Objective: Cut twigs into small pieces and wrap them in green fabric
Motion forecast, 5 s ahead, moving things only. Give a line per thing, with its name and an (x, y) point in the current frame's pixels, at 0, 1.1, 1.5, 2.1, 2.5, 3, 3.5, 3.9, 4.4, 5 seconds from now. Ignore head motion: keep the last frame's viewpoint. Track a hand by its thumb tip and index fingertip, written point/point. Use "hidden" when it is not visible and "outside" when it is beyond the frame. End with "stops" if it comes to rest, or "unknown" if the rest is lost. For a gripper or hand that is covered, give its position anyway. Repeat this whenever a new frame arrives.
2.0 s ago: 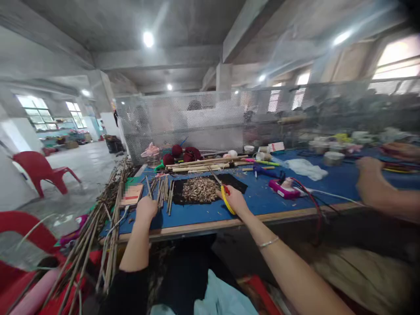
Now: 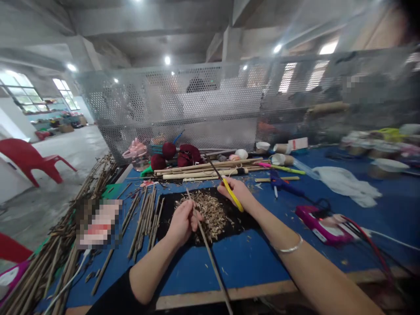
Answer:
yellow-handled scissors: (226, 185) (216, 204) (218, 198) (221, 197) (226, 184) (224, 193) (184, 213) (213, 194) (202, 212) (207, 202)
long brown twig: (208, 248) (210, 237) (203, 232) (191, 244) (179, 239) (176, 248) (174, 254) (192, 247) (193, 251) (193, 252)
left hand: (193, 198)/(195, 205) (202, 204)/(202, 215) (197, 200)/(198, 211) (187, 194)/(189, 199) (180, 193)/(183, 200) (183, 200)/(184, 201) (180, 198)/(182, 200) (186, 198)/(189, 197) stops
right hand: (216, 188)/(224, 191) (204, 213)/(207, 203) (208, 206)/(212, 194) (210, 203)/(215, 197) (216, 186)/(221, 191) (212, 197)/(218, 189) (180, 231)/(190, 213) (206, 201)/(210, 197) (190, 230)/(196, 203) (200, 210)/(204, 201)

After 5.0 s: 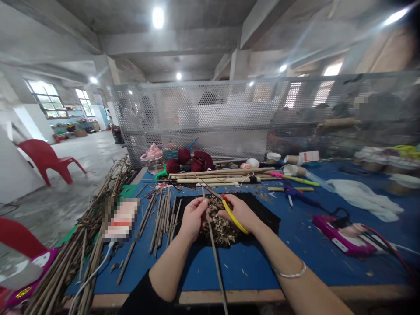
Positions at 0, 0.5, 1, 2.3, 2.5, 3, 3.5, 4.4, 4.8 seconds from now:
long brown twig: (215, 249) (220, 248) (220, 251) (226, 255) stops
right hand: (219, 211)/(221, 203) (217, 215)/(218, 204) (218, 215)/(219, 205) (216, 215)/(219, 206) (216, 215)/(219, 206) (216, 216)/(219, 207) (212, 217)/(221, 214) stops

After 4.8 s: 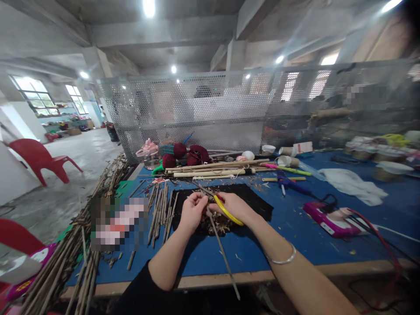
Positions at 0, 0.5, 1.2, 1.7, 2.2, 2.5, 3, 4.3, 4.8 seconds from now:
yellow-handled scissors: (216, 199) (214, 198) (226, 193) (224, 193) (219, 193) (219, 194) (217, 199) (219, 200) (225, 192)
long brown twig: (220, 244) (222, 247) (207, 237) (213, 240) (208, 239) (209, 236) (211, 241) (208, 243) (206, 235)
left hand: (209, 195)/(205, 199) (210, 196)/(204, 201) (199, 192)/(199, 192) (205, 197)/(206, 194) (204, 195)/(204, 192) (206, 195)/(205, 192) (207, 197)/(207, 194) (208, 198)/(208, 196) (200, 192)/(202, 192)
right hand: (209, 207)/(218, 206) (207, 205)/(217, 207) (218, 192)/(225, 196) (217, 193)/(223, 195) (211, 196)/(218, 195) (211, 201)/(220, 200) (210, 205)/(216, 201) (212, 206)/(221, 211) (218, 196)/(225, 200)

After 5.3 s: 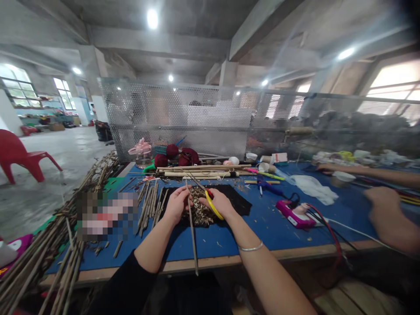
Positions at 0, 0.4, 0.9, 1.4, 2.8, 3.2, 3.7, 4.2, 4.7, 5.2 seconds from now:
yellow-handled scissors: (207, 194) (206, 195) (203, 194) (202, 195) (201, 196) (210, 194) (212, 193) (209, 195) (204, 197) (197, 199)
long brown twig: (192, 227) (194, 225) (195, 227) (195, 228) (176, 236) (173, 231) (173, 230) (186, 232) (188, 231) (191, 234)
left hand: (191, 190)/(191, 187) (192, 188)/(192, 186) (195, 191)/(194, 188) (194, 190)/(192, 191) (191, 196)/(188, 198) (184, 190)/(184, 196) (182, 190)/(182, 194) (188, 194)/(187, 196) (188, 194)/(190, 193) (188, 195)/(191, 195)
right hand: (200, 200)/(205, 196) (198, 201)/(205, 197) (195, 200)/(202, 197) (194, 200)/(199, 203) (194, 202)/(203, 203) (203, 194)/(208, 199) (207, 195)/(210, 198) (203, 196)/(207, 201) (197, 201)/(202, 198) (188, 209)/(197, 205)

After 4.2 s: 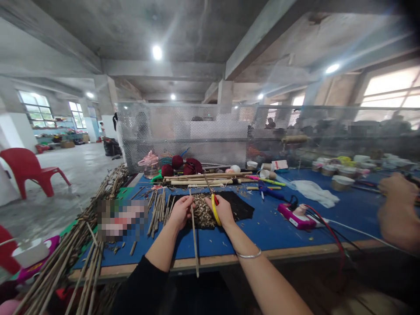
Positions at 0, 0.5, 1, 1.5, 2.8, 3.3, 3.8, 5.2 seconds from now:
yellow-handled scissors: (213, 199) (209, 201) (203, 202) (202, 204) (222, 214) (207, 215) (201, 213) (203, 212)
long brown twig: (194, 232) (196, 231) (199, 234) (200, 235) (181, 238) (199, 243) (203, 247) (204, 248)
left hand: (195, 197)/(193, 200) (195, 196)/(196, 197) (195, 197)/(197, 199) (195, 198)/(197, 201) (192, 201)/(193, 203) (196, 207)/(194, 206) (199, 210)/(198, 208) (200, 211)/(201, 208)
right hand: (207, 200)/(212, 205) (202, 204)/(207, 202) (195, 211)/(203, 208) (194, 209)/(200, 212) (212, 218)/(218, 221) (204, 219)/(210, 222) (195, 221)/(202, 214) (196, 222)/(205, 218)

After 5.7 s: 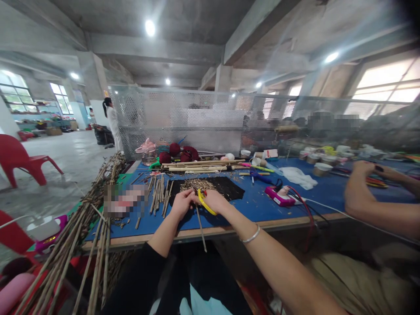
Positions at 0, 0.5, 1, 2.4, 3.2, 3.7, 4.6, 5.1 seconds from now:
yellow-handled scissors: (199, 193) (204, 194) (204, 201) (217, 181) (211, 185) (208, 188) (202, 185) (202, 188)
long brown twig: (199, 221) (185, 217) (165, 200) hidden hidden hidden hidden hidden
brown twig: hidden hidden hidden hidden (193, 207) (198, 208) (202, 209) (204, 209)
left hand: (198, 193)/(199, 192) (191, 187)/(193, 189) (169, 196)/(167, 192) unknown
right hand: (192, 198)/(199, 203) (198, 200)/(207, 203) (199, 209)/(208, 205) (212, 179)/(216, 189) (208, 188)/(214, 190) (204, 193)/(208, 190) (195, 190)/(201, 194) (196, 190)/(202, 196)

